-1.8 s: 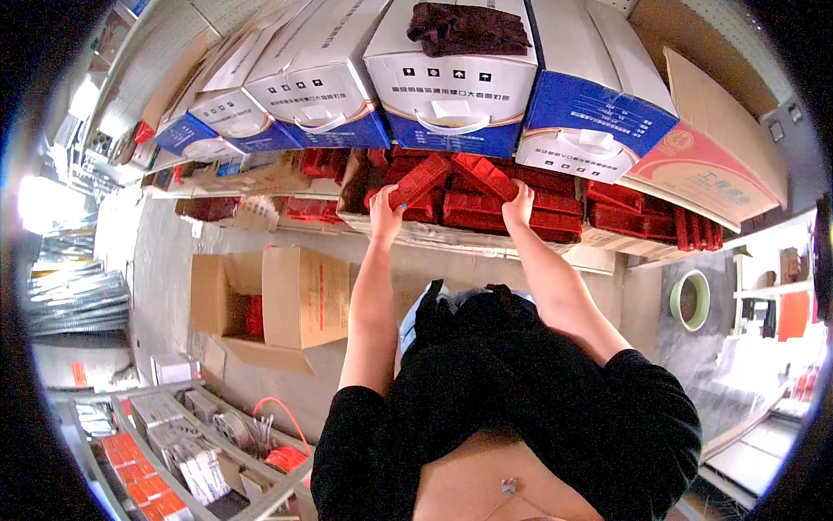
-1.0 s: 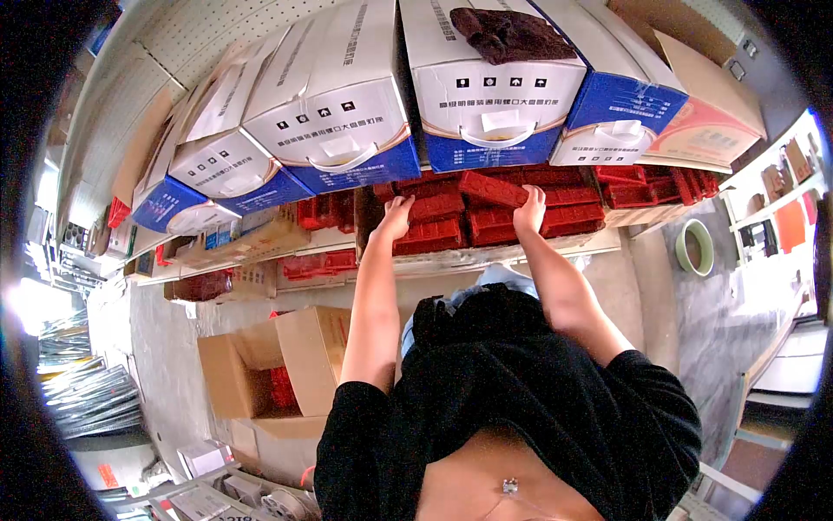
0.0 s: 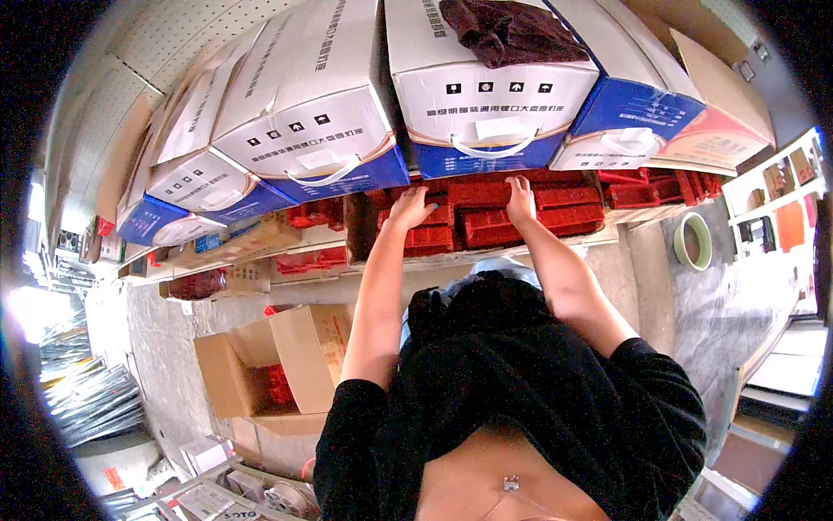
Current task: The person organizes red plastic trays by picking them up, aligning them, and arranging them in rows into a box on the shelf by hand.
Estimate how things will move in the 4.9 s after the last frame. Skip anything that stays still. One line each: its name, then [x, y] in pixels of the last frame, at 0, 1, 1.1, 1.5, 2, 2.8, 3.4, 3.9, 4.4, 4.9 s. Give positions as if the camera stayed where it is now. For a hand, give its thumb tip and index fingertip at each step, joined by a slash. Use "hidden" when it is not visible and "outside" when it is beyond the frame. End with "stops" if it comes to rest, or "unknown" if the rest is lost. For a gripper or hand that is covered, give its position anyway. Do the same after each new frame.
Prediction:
red plastic tray: [480, 194] [503, 214] [503, 213] [499, 203] stops
left hand: [434, 205]/[424, 187] [486, 237]/[482, 203] [487, 232]/[481, 200] [480, 228]/[474, 197] [484, 232]/[476, 205] [489, 221]/[482, 195] [509, 224]/[509, 196] [553, 249]/[562, 227] [638, 267]/[643, 251] [689, 242]/[689, 231]
right hand: [515, 202]/[509, 180] [518, 216]/[517, 204] [521, 214]/[518, 202] [516, 212]/[512, 195] [519, 220]/[515, 205] [520, 217]/[517, 205] [531, 223]/[531, 205] [562, 254]/[570, 232] [647, 280]/[652, 262] [687, 265]/[694, 247]

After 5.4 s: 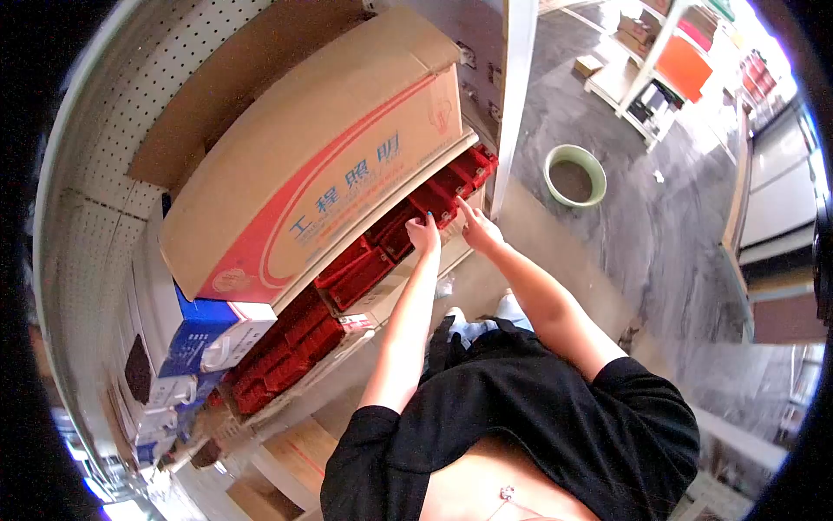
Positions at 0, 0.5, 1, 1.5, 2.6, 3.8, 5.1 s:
red plastic tray: [427, 208] [423, 208] [404, 245] [364, 339] [277, 444] [208, 422] [215, 412]
red plastic tray: [449, 188] [448, 187] [421, 217] [375, 298] [294, 396] [252, 368] [248, 358]
left hand: [428, 211]/[417, 220] [428, 220]/[414, 219] [419, 254]/[408, 257] [381, 336]/[373, 339] [291, 439]/[294, 431] [235, 406]/[224, 402] [237, 381]/[231, 366]
right hand: [466, 229]/[461, 197] [464, 208]/[459, 190] [446, 225]/[449, 218] [402, 289]/[398, 265] [316, 393]/[315, 380] [267, 368]/[265, 357] [258, 361]/[256, 349]

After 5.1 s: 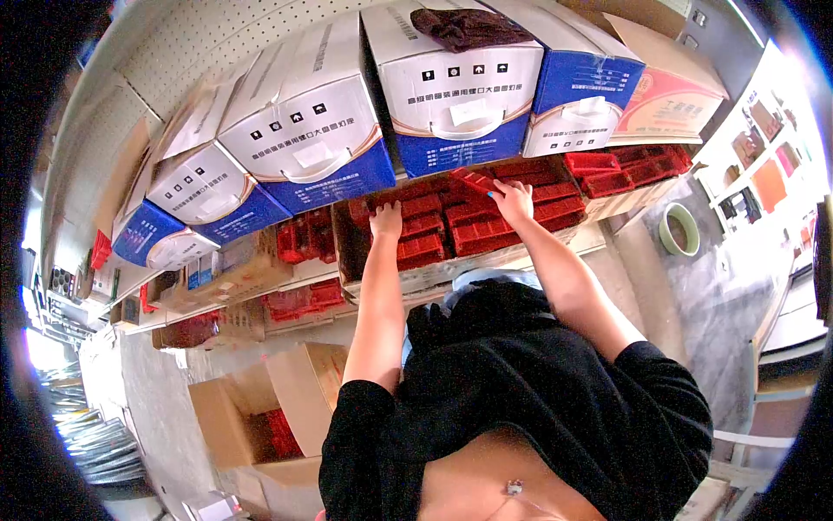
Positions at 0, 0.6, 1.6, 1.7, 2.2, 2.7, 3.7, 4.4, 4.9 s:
red plastic tray: [479, 184] [467, 187] [478, 196] [479, 196] [483, 189] [474, 210] [476, 226] [465, 189] [465, 189]
open cardboard box of red trays: [462, 221] [462, 221] [457, 238] [456, 238] [457, 242] [458, 244] [459, 239] [456, 238] [448, 219]
left hand: [394, 220]/[396, 200] [432, 233]/[427, 225] [459, 285]/[460, 283] [457, 286]/[458, 284] [456, 285]/[457, 285] [458, 286]/[457, 283] [454, 242]/[446, 216] [457, 282]/[468, 237] [424, 238]/[429, 210]
right hand: [492, 194]/[495, 180] [483, 195]/[487, 182] [500, 214]/[506, 203] [500, 213]/[506, 202] [504, 205]/[506, 193] [506, 220]/[504, 208] [503, 230]/[496, 215] [493, 270]/[481, 229] [489, 233]/[472, 204]

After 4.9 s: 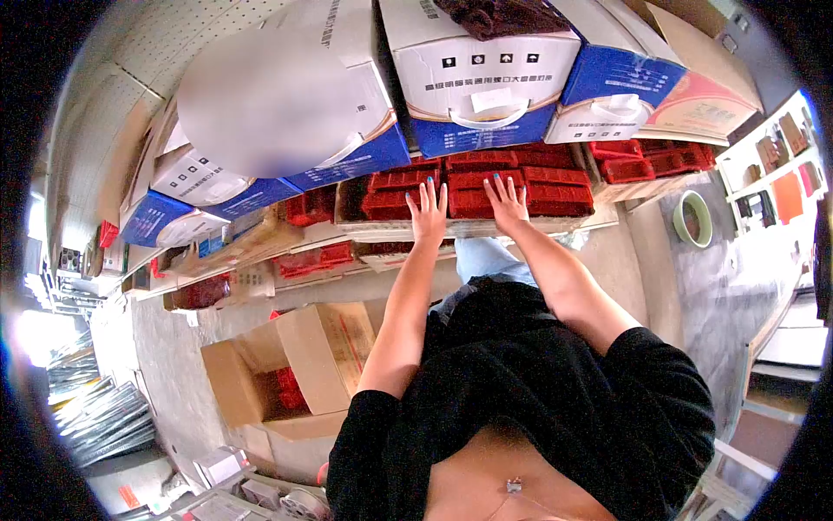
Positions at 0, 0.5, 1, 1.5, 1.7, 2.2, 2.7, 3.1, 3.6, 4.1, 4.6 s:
red plastic tray: hidden hidden hidden hidden hidden hidden hidden [698, 157] [699, 157] [688, 174] [664, 195]
red plastic tray: hidden hidden hidden hidden hidden hidden hidden [711, 159] [713, 157] [703, 159] [688, 178]
left hand: [437, 211]/[443, 184] [439, 220]/[443, 194] [496, 253]/[513, 232] [595, 279]/[613, 264] [632, 292]/[646, 277] [676, 287]/[686, 275] [710, 211]/[707, 205] [705, 166]/[699, 169] [699, 166]/[698, 165] [694, 196]/[692, 193] [676, 214]/[664, 212]
right hand: [503, 210]/[488, 180] [507, 217]/[492, 185] [534, 252]/[536, 221] [621, 290]/[633, 266] [652, 304]/[663, 283] [675, 301]/[688, 284] [710, 231]/[720, 216] [714, 199]/[714, 186] [716, 174]/[715, 166] [707, 168]/[704, 165] [694, 190]/[692, 182]

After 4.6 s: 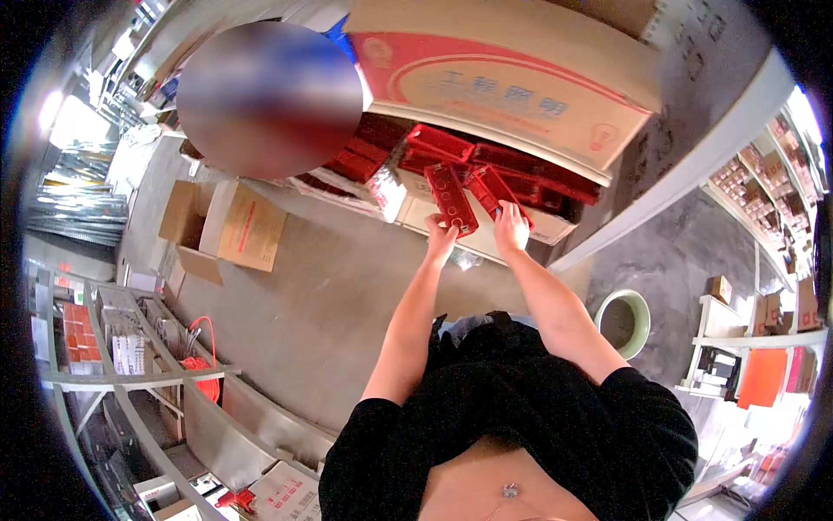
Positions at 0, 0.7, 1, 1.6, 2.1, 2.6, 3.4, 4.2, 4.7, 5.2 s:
red plastic tray: [450, 199] [299, 209] [289, 171] [291, 126] [288, 126] [289, 126] [276, 164] stops
red plastic tray: [498, 197] [333, 199] [316, 158] [338, 138] [336, 139] [343, 140] [345, 143] [349, 135] [353, 150] [362, 157]
open cardboard box of red trays: [349, 169] [349, 169] [349, 169] [349, 169] [349, 169] [349, 169] [338, 151] [329, 155] [331, 167] [331, 167]
left hand: [456, 226]/[442, 216] [311, 232]/[302, 221] [296, 190]/[290, 184] [305, 142]/[304, 146] [305, 146]/[305, 140] [309, 154]/[310, 146] [308, 178]/[310, 179] [310, 179]/[311, 176] [318, 169]/[326, 151] [325, 156]/[328, 141]
right hand: [499, 213]/[502, 203] [336, 216]/[330, 203] [321, 175]/[313, 160] [333, 156]/[330, 141] [331, 153]/[331, 140] [336, 155]/[338, 140] [337, 157]/[340, 145] [341, 147]/[345, 137] [345, 160]/[349, 158] [356, 164]/[361, 161]

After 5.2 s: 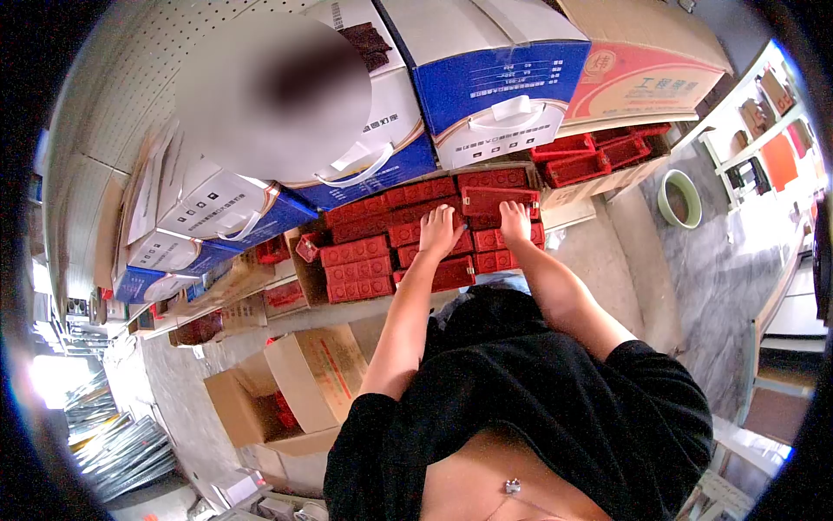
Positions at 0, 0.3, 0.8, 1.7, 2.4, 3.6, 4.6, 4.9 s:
red plastic tray: [500, 202] [504, 211] [503, 202] [500, 216] [510, 203] [512, 188] stops
left hand: [462, 226]/[450, 208] [472, 221]/[464, 199] [472, 216]/[471, 201] [451, 273]/[450, 258] [480, 207]/[482, 203] [484, 204]/[476, 178] [531, 207]/[532, 190] [538, 186]/[532, 178]
right hand: [503, 213]/[502, 207] [512, 226]/[509, 219] [512, 211]/[516, 200] [488, 221]/[488, 204] [499, 222]/[491, 191] [540, 194]/[533, 175] [557, 188]/[560, 181] [556, 185]/[561, 180]

